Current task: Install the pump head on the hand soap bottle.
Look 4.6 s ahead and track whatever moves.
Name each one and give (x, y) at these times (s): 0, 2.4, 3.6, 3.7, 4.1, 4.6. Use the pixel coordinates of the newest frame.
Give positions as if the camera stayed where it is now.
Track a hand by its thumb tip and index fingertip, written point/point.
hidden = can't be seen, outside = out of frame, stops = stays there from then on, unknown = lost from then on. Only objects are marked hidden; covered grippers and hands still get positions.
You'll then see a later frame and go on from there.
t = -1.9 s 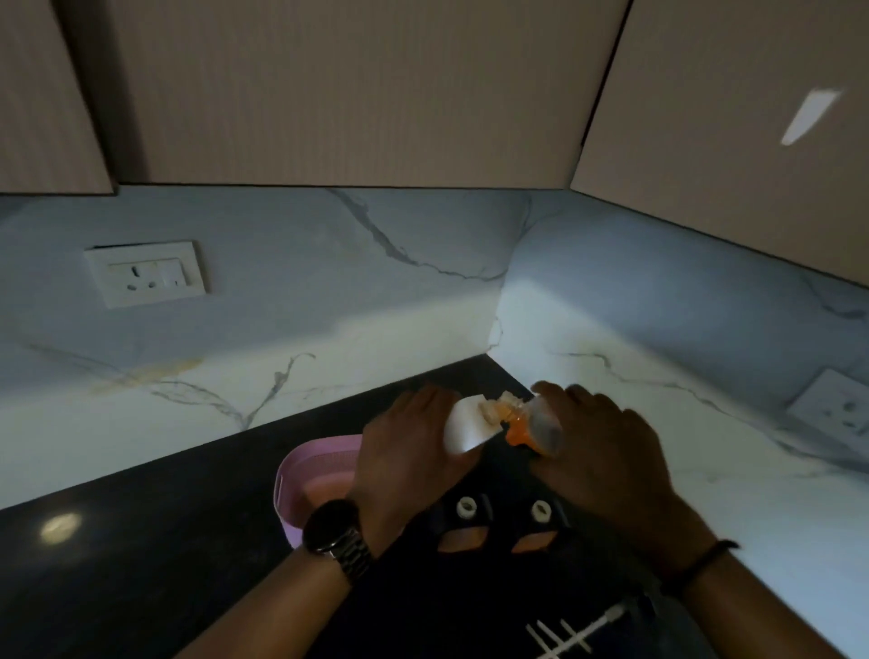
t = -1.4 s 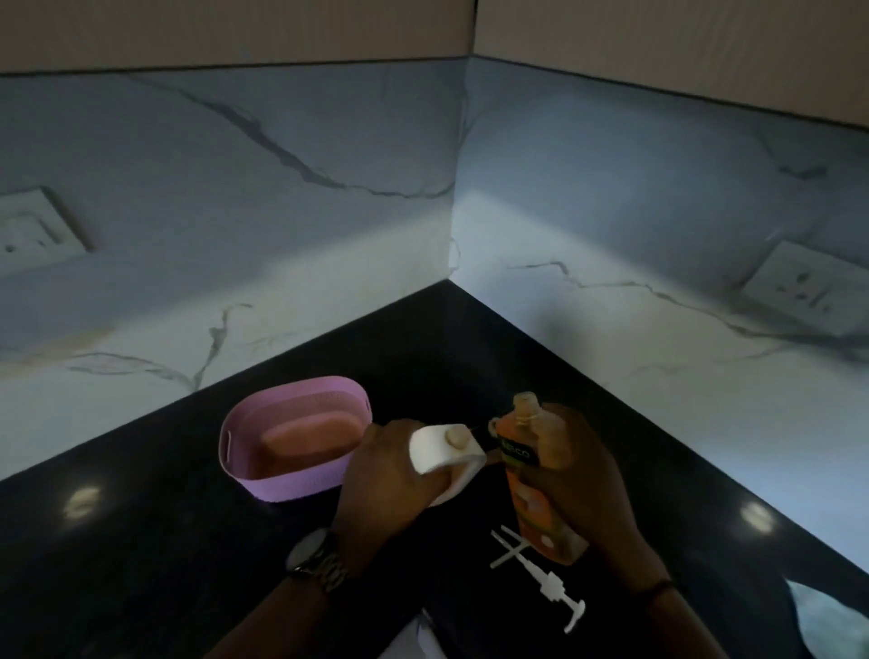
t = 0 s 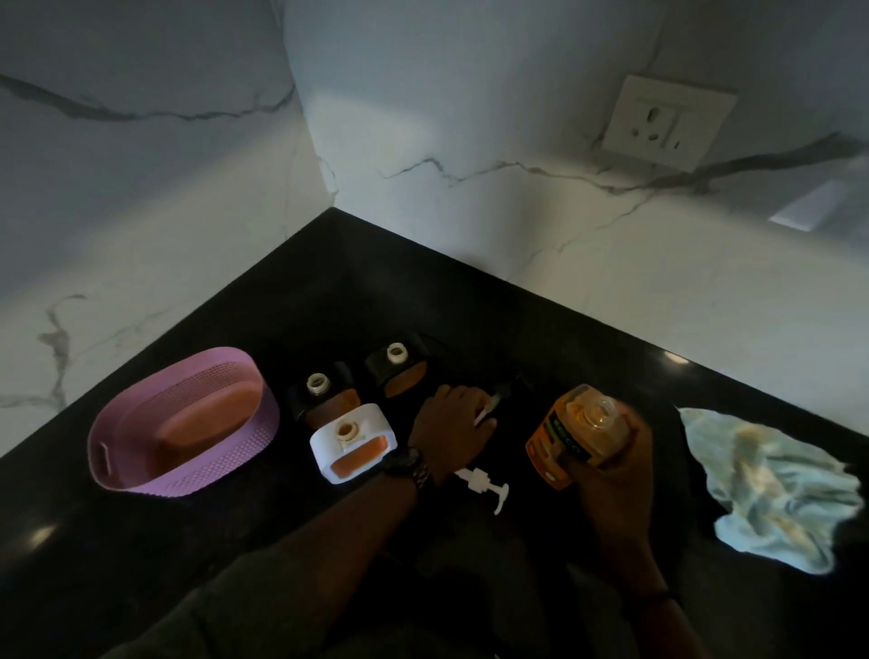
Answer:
orange hand soap bottle: (576, 438) (474, 408) (506, 423) (506, 423) (498, 428) (501, 431)
large black soap pump head: (500, 397) (438, 329) (499, 347) (502, 349) (493, 358) (490, 361)
left hand: (495, 417)/(487, 400) (440, 345)/(440, 327) (498, 366)/(504, 335) (494, 369)/(504, 338) (481, 366)/(501, 347) (519, 390)/(506, 352)
right hand: (555, 457)/(610, 407) (444, 418)/(474, 347) (472, 418)/(517, 363) (474, 421)/(517, 365) (469, 428)/(512, 367) (467, 431)/(509, 370)

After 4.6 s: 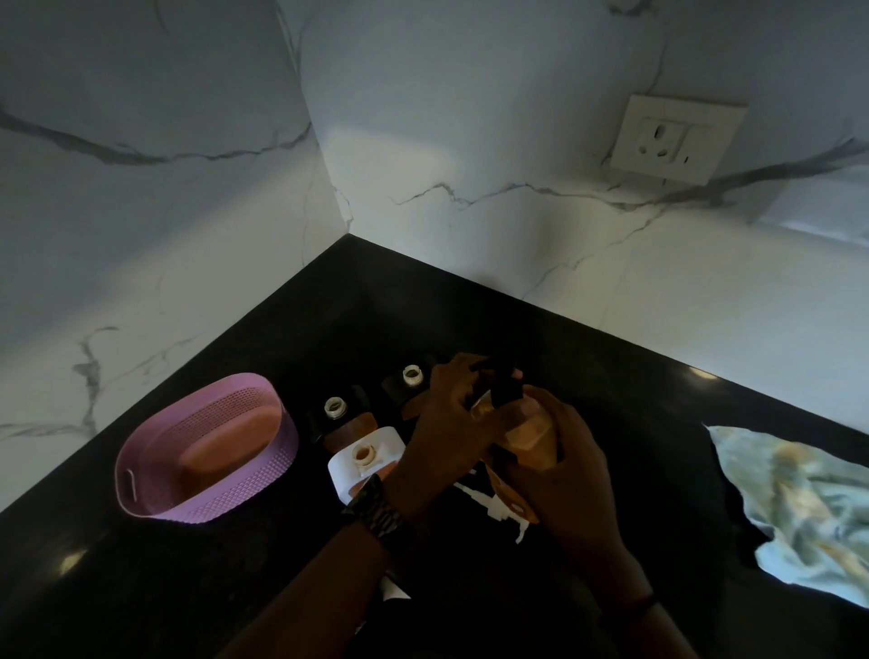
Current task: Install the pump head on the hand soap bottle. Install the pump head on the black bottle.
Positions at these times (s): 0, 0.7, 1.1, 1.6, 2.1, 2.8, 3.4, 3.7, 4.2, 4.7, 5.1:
orange hand soap bottle: (520, 454) (538, 451) (552, 448) (538, 439) (519, 319) stops
black square bottle: (342, 420) (342, 420) (342, 420) (342, 420) (342, 420) (342, 420) (342, 420) (342, 420) (340, 420) (323, 427) (330, 426)
large black soap pump head: (505, 382) (536, 381) (546, 382) (523, 375) (523, 273) stops
small black pump head: hidden hidden hidden hidden (525, 472) (525, 472) (497, 448) (442, 427) (362, 389) (314, 408) (321, 405)
left hand: (537, 411)/(522, 372) (532, 404)/(539, 374) (549, 408)/(555, 378) (524, 394)/(537, 364) (446, 392)/(448, 370) (386, 480)/(366, 438) (379, 479)/(360, 427) (368, 466)/(353, 429) (333, 424)/(319, 399) (331, 427)/(323, 404) (329, 430)/(322, 402)
right hand: (485, 453)/(526, 391) (514, 449)/(552, 387) (528, 447)/(563, 387) (516, 439)/(543, 379) (515, 314)/(530, 294) (542, 493)/(541, 456) (509, 469)/(511, 445) (448, 440)/(453, 411) (359, 404)/(357, 378) (321, 415)/(321, 396) (319, 424)/(330, 396)

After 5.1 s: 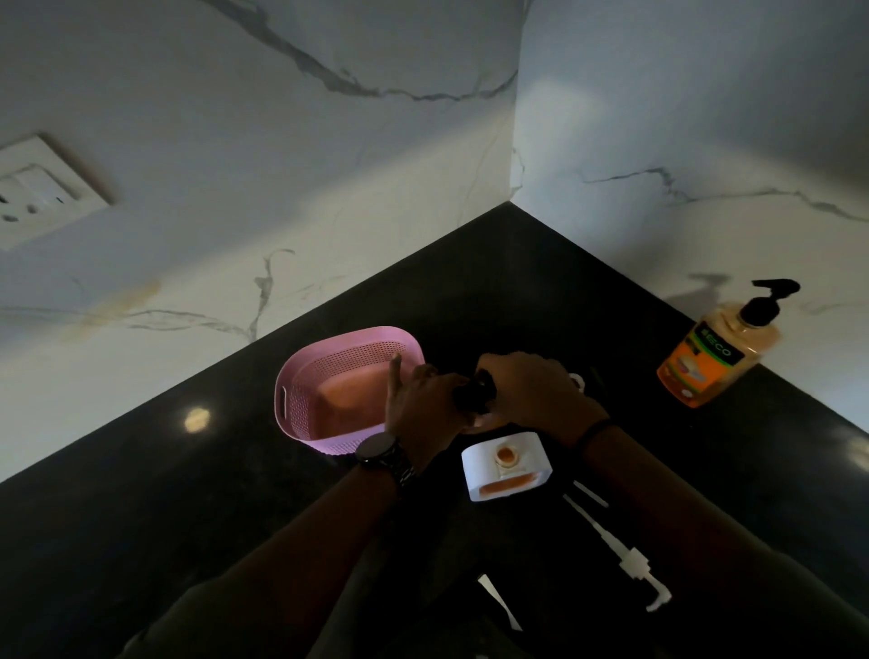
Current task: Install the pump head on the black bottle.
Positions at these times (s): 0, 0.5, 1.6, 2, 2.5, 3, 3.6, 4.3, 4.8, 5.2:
black square bottle: (472, 410) (473, 411) (474, 409) (469, 408) (490, 410) (511, 413) hidden hidden hidden hidden
small black pump head: (478, 391) (478, 390) (481, 386) (479, 387) (496, 390) (496, 390) hidden hidden hidden hidden
small black pump head: hidden hidden hidden hidden hidden (660, 542) (671, 481) (600, 377) (573, 368) (574, 367)
left hand: (473, 416)/(470, 383) (473, 416)/(468, 382) (473, 418)/(468, 387) (473, 417)/(467, 388) (494, 422)/(481, 388) (522, 430)/(490, 374) (601, 422)/(546, 385) (566, 411)/(546, 384) (573, 406)/(545, 388) (572, 405)/(545, 388)
right hand: (471, 410)/(484, 382) (473, 402)/(483, 383) (478, 401)/(481, 385) (477, 389)/(491, 379) (551, 435)/(558, 413) (664, 559)/(663, 527) (666, 485)/(680, 458) (591, 391)/(580, 365) (563, 392)/(570, 359) (563, 392)/(566, 346)

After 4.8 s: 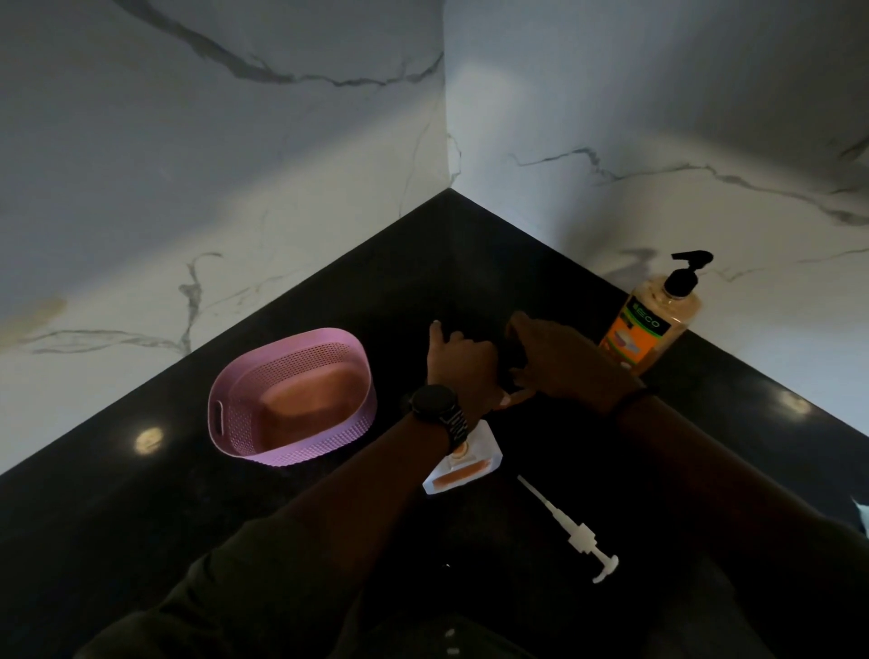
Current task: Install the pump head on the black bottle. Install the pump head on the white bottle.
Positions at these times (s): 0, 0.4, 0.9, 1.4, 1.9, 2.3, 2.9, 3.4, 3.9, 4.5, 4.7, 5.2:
white pump head: (581, 538) (581, 538) (581, 538) (581, 538) (581, 538) (581, 538) (581, 538) (581, 538) (581, 538) (578, 541) (583, 509) (516, 459)
left hand: (517, 390)/(490, 374) (515, 389)/(490, 375) (515, 390)/(491, 369) (511, 386)/(488, 366) (508, 385)/(488, 369) (501, 381)/(488, 366) (505, 380)/(489, 364) (506, 378)/(487, 372) (498, 430)/(469, 372) (464, 486)/(439, 435) (452, 481)/(439, 435) (447, 476)/(427, 439)
right hand: (507, 377)/(510, 344) (506, 377)/(506, 331) (515, 377)/(509, 300) (507, 375)/(515, 297) (498, 378)/(519, 311) (504, 375)/(511, 308) (503, 380)/(514, 303) (494, 377)/(536, 310) (589, 546)/(605, 482) (568, 560)/(590, 504) (576, 528)/(593, 497) (514, 480)/(509, 447)

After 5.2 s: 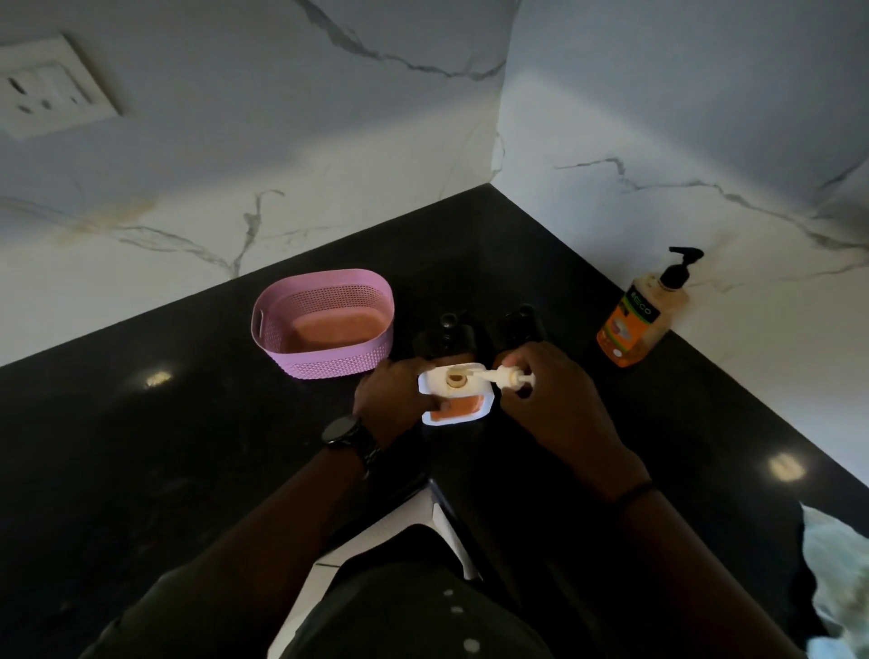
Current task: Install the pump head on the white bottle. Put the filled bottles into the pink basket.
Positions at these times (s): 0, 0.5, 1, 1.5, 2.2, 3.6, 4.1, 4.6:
white square bottle: (456, 394) (452, 395) (446, 395) (450, 394) (449, 393) (442, 390) (461, 383) (389, 360)
black square bottle: (519, 336) (519, 336) (519, 336) (519, 336) (519, 336) (519, 336) (509, 333) (513, 298)
small black pump head: (524, 315) (524, 315) (524, 315) (524, 315) (524, 315) (524, 315) (518, 311) (517, 258)
white pump head: (506, 378) (461, 372) (447, 373) (456, 361) (458, 360) (451, 367) (457, 361) (365, 316)
left hand: (445, 398)/(433, 370) (445, 396)/(433, 367) (442, 399)/(430, 366) (442, 398)/(433, 368) (447, 401)/(434, 369) (444, 400)/(431, 363) (472, 381)/(451, 365) (378, 337)/(376, 317)
right hand: (502, 395)/(503, 367) (464, 383)/(453, 359) (447, 376)/(450, 335) (446, 376)/(451, 320) (445, 376)/(464, 320) (437, 378)/(453, 356) (487, 355)/(511, 298) (492, 301)/(501, 238)

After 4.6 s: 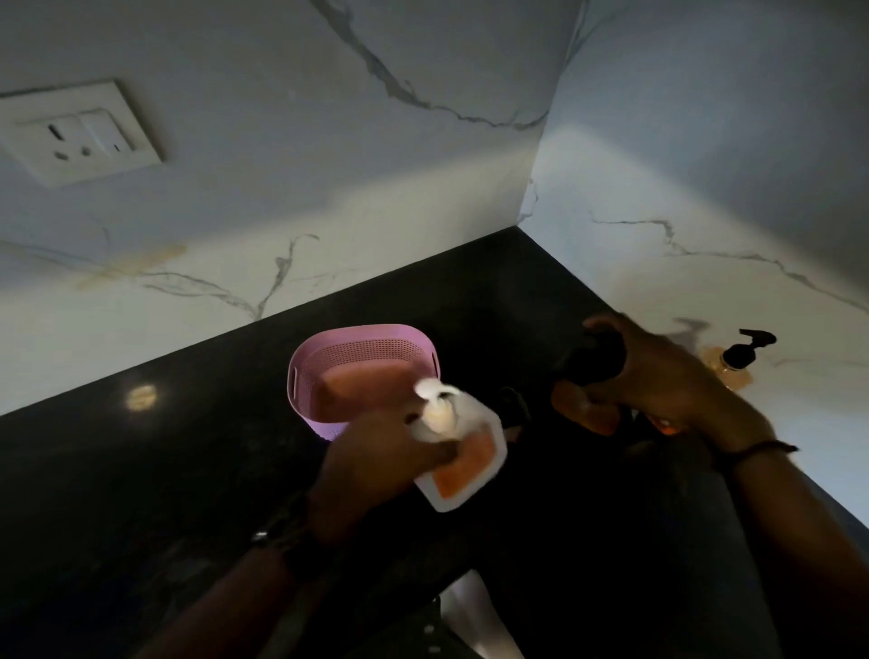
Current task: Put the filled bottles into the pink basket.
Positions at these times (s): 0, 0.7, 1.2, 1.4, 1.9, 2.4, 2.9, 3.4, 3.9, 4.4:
white square bottle: (459, 452) (356, 371) (363, 376) (364, 376) (366, 379) (375, 377) stops
black square bottle: (508, 419) (508, 419) (508, 419) (508, 419) (508, 419) (508, 419) (501, 407) (299, 351) (335, 376) (339, 376)
black square bottle: (592, 387) (399, 354) (397, 364) (399, 364) (401, 375) (408, 374) stops
small black pump head: (512, 399) (512, 399) (512, 399) (512, 399) (512, 399) (509, 393) (507, 387) (264, 316) (326, 344) (328, 346)
small black pump head: (602, 348) (403, 325) (402, 337) (403, 337) (401, 344) stops
white pump head: (436, 405) (345, 345) (359, 356) (359, 354) (365, 355) (372, 350) stops
left hand: (458, 437)/(443, 402) (369, 365)/(344, 345) (380, 370)/(346, 359) (383, 369)/(344, 361) (379, 385)/(379, 368) (431, 397)/(408, 368) (512, 417)/(491, 411) (321, 347)/(290, 337) (371, 359)/(338, 345) (368, 367)/(342, 353)
right hand: (575, 395)/(578, 320) (378, 343)/(426, 293) (380, 359)/(422, 316) (380, 359)/(420, 322) (416, 377)/(432, 341) (489, 391)/(490, 365) (539, 419)/(545, 392) (416, 426)/(427, 377) (410, 456)/(427, 387) (416, 459)/(427, 389)

